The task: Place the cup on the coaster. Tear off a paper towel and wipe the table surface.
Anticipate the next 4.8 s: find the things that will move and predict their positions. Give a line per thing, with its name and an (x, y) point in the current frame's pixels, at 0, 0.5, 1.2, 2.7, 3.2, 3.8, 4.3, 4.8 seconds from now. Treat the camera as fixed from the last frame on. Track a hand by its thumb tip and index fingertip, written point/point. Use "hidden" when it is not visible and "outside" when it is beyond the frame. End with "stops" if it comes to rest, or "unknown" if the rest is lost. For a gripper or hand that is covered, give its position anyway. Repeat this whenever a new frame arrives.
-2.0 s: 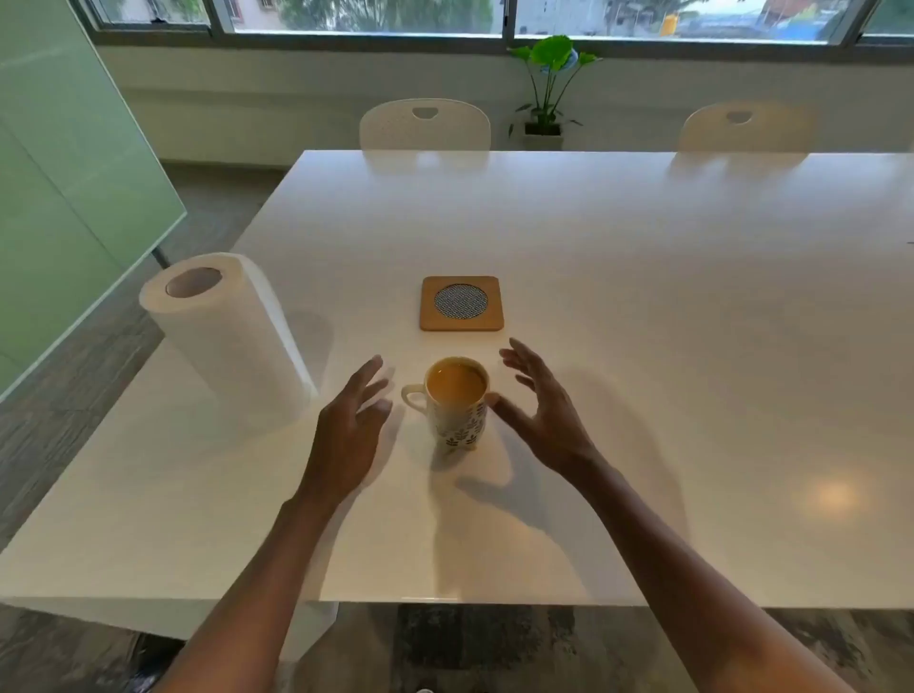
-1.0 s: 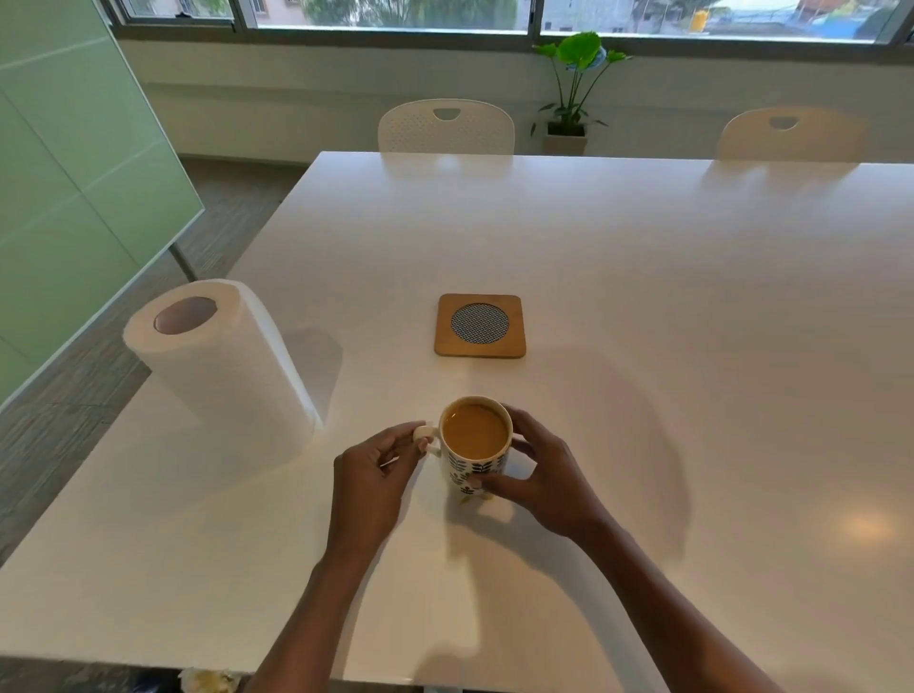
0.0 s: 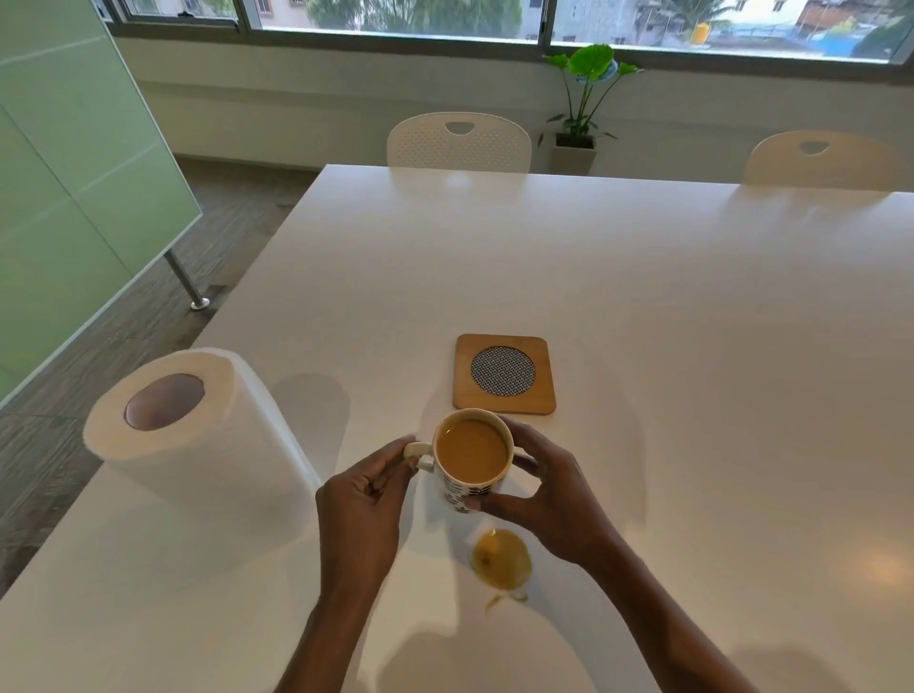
patterned mug of coffee: (471, 456) (431, 408) (413, 401) (404, 407) stops
white paper towel sheet: hidden hidden hidden hidden hidden (277, 418) (287, 474) (301, 519)
paper towel roll: (204, 450) (204, 450) (204, 450) (204, 450) (204, 450) (193, 466) (164, 503) (118, 525)
left hand: (416, 464)/(411, 436) (384, 413)/(375, 392) (364, 403)/(358, 385) (371, 440)/(346, 390) (218, 435)/(166, 385) (153, 499)/(150, 423) (212, 472)/(122, 461) (165, 453)/(88, 482)
right hand: (467, 493)/(485, 412) (429, 440)/(444, 370) (412, 431)/(425, 365) (390, 440)/(423, 346) (237, 422)/(266, 337) (276, 387)/(274, 423) (314, 402)/(295, 434) (284, 477)/(293, 479)

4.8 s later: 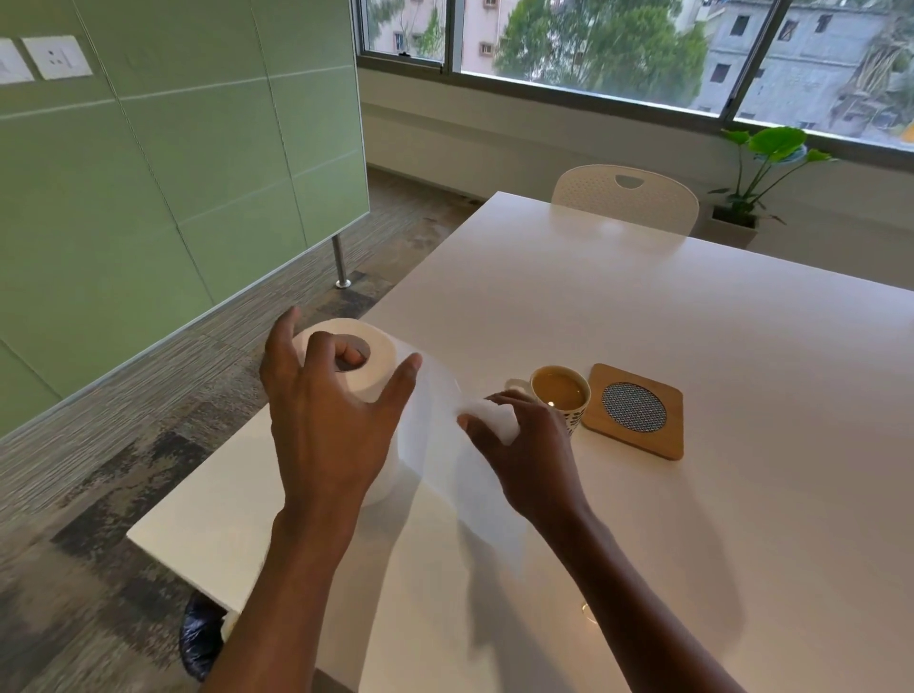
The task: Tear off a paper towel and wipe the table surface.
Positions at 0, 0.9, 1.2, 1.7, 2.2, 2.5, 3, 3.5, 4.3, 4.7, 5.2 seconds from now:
white paper towel sheet: (466, 454) (423, 496) (442, 514) (482, 517) (521, 547) (513, 539) (559, 548) (593, 545) (619, 583) (662, 462) (620, 520)
left hand: (416, 362)/(365, 365) (391, 352)/(340, 351) (381, 348)/(329, 342) (390, 351)/(334, 339) (414, 362)/(335, 326) (435, 356)/(380, 305) (577, 511)/(548, 440) (557, 497)/(560, 492) (588, 541)/(600, 490) (609, 447)/(647, 429) (598, 522)/(623, 499)
right hand: (463, 417)/(467, 422) (453, 453)/(444, 466) (465, 484)/(460, 501) (516, 500)/(511, 517) (554, 511)/(561, 524) (552, 509)/(559, 527) (582, 508)/(585, 499) (664, 589)/(655, 546) (669, 580)/(679, 532) (702, 492)/(688, 456) (640, 562)/(631, 511)

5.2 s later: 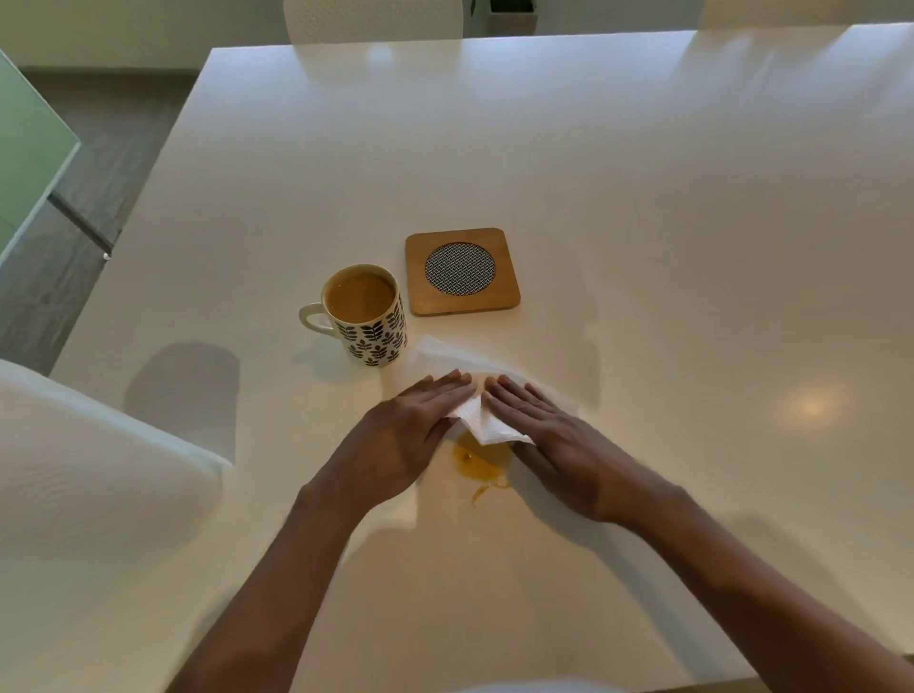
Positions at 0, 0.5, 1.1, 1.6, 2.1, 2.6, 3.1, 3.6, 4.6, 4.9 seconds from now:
white paper towel sheet: (478, 400) (461, 430) (430, 456) (450, 477) (469, 448) (489, 445) (501, 456) (490, 449) (488, 481) (422, 476)
left hand: (458, 415)/(476, 377) (442, 444)/(466, 404) (403, 471)/(423, 424) (413, 498)/(427, 456) (430, 428)/(470, 413) (458, 429)/(480, 410) (465, 426)/(485, 405) (466, 431)/(478, 420) (361, 462)/(348, 416) (341, 459)/(341, 412)
right hand: (509, 431)/(486, 384) (467, 488)/(470, 414) (446, 509)/(424, 446) (512, 477)/(469, 490) (496, 429)/(476, 366) (507, 454)/(533, 350) (520, 447)/(508, 432) (505, 495)/(484, 366) (516, 517)/(491, 442) (431, 516)/(410, 449)

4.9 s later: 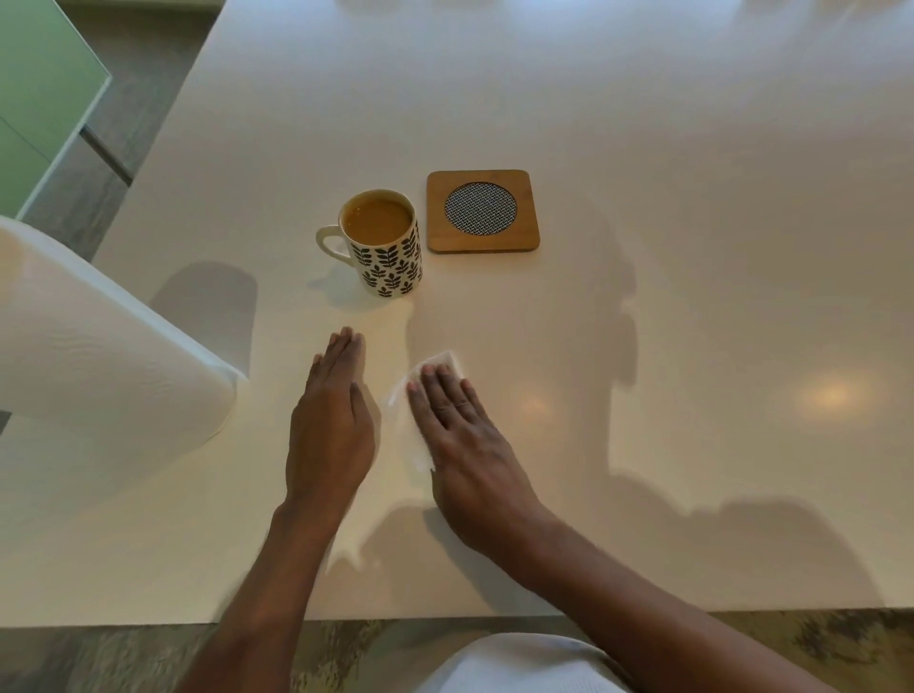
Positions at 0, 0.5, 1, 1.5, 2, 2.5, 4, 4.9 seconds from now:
patterned mug of coffee: (381, 243) (381, 243) (381, 243) (381, 243) (381, 243) (381, 243) (381, 240) (286, 128)
white paper towel sheet: (426, 400) (441, 456) (521, 338) (526, 431) (428, 376) (547, 320) (497, 251) (423, 283)
left hand: (349, 380)/(352, 336) (362, 389)/(355, 338) (361, 392)/(355, 340) (361, 392)/(353, 341) (363, 391)/(354, 338) (349, 367)/(345, 321) (327, 220)/(338, 251) (209, 111)/(245, 143)
right hand: (432, 439)/(416, 374) (447, 499)/(435, 427) (529, 370)/(531, 313) (528, 482)/(536, 418) (429, 414)/(427, 352) (537, 354)/(561, 300) (505, 286)/(485, 230) (421, 305)/(418, 252)

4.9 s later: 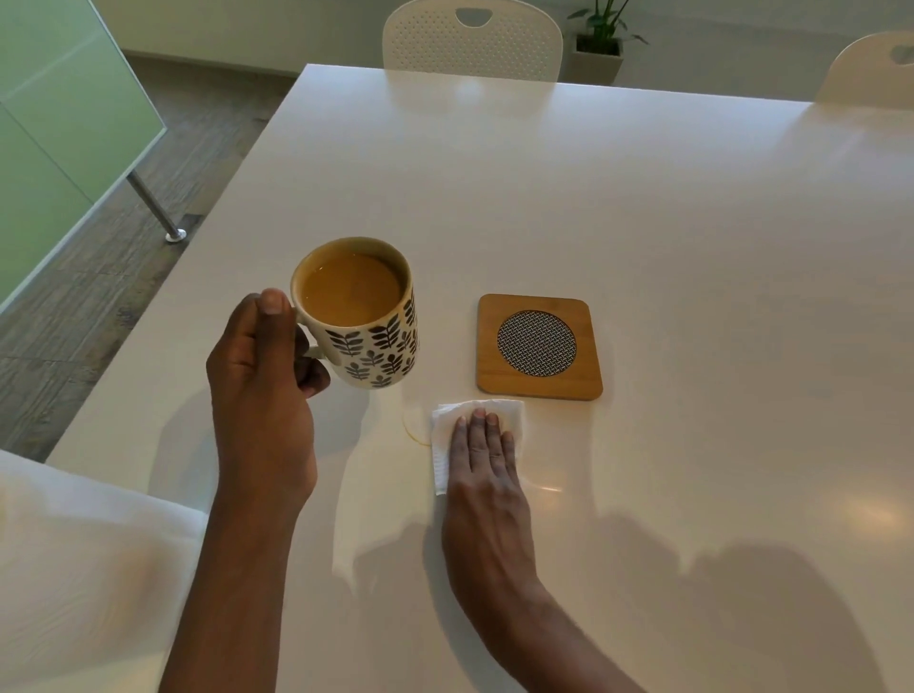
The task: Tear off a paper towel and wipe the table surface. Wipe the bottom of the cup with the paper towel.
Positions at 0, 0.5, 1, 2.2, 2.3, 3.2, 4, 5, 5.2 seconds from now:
patterned mug of coffee: (357, 310) (345, 313) (364, 337) (391, 381) (399, 384) (443, 414) (493, 431) (469, 407) (467, 413)
white paper towel sheet: (474, 437) (405, 410) (466, 471) (411, 513) (420, 502) (521, 482) (527, 519) (463, 504) (463, 509)
left hand: (272, 295)/(307, 326) (256, 297)/(291, 334) (271, 323)/(301, 364) (288, 367)/(323, 408) (294, 362)/(325, 417) (322, 396)/(348, 450) (382, 432)/(388, 463) (372, 408)/(399, 426) (372, 408)/(399, 434)
right hand: (469, 463)/(471, 400) (410, 446)/(390, 388) (494, 498)/(441, 467) (439, 545)/(397, 477) (448, 534)/(395, 486) (497, 484)/(498, 463) (535, 474)/(540, 413) (466, 461)/(439, 429) (467, 481)/(436, 450)

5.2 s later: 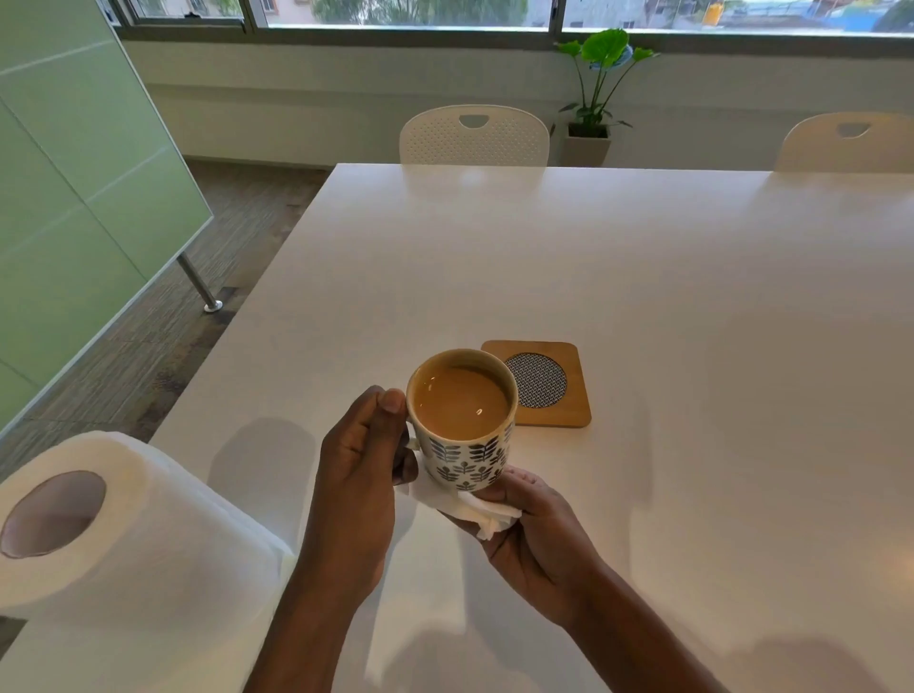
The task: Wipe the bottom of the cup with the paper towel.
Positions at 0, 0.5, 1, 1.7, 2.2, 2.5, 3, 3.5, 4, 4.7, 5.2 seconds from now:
patterned mug of coffee: (463, 417) (457, 433) (457, 435) (461, 426) (456, 421) (445, 420) (426, 396) (431, 408) (433, 411) (424, 423) (421, 418)
white paper towel sheet: (464, 504) (504, 528) (565, 447) (511, 430) (515, 409) (502, 414) (442, 431) (439, 479) (513, 450) (560, 470) (562, 472)
left hand: (391, 409)/(411, 435) (390, 424)/(407, 457) (387, 415)/(399, 457) (391, 411)/(409, 444) (388, 413)/(407, 428) (382, 419)/(403, 426) (357, 408)/(383, 412) (362, 398)/(384, 431) (374, 393)/(381, 434) (374, 412)/(378, 442) (374, 402)/(377, 431)
right hand: (467, 481)/(442, 456) (518, 538)/(477, 500) (578, 461)/(571, 416) (515, 470)/(523, 395) (464, 494)/(510, 421) (447, 494)/(491, 435) (416, 507)/(418, 454) (458, 527)/(417, 492) (551, 497)/(503, 464) (579, 494)/(558, 443) (577, 497)/(561, 446)

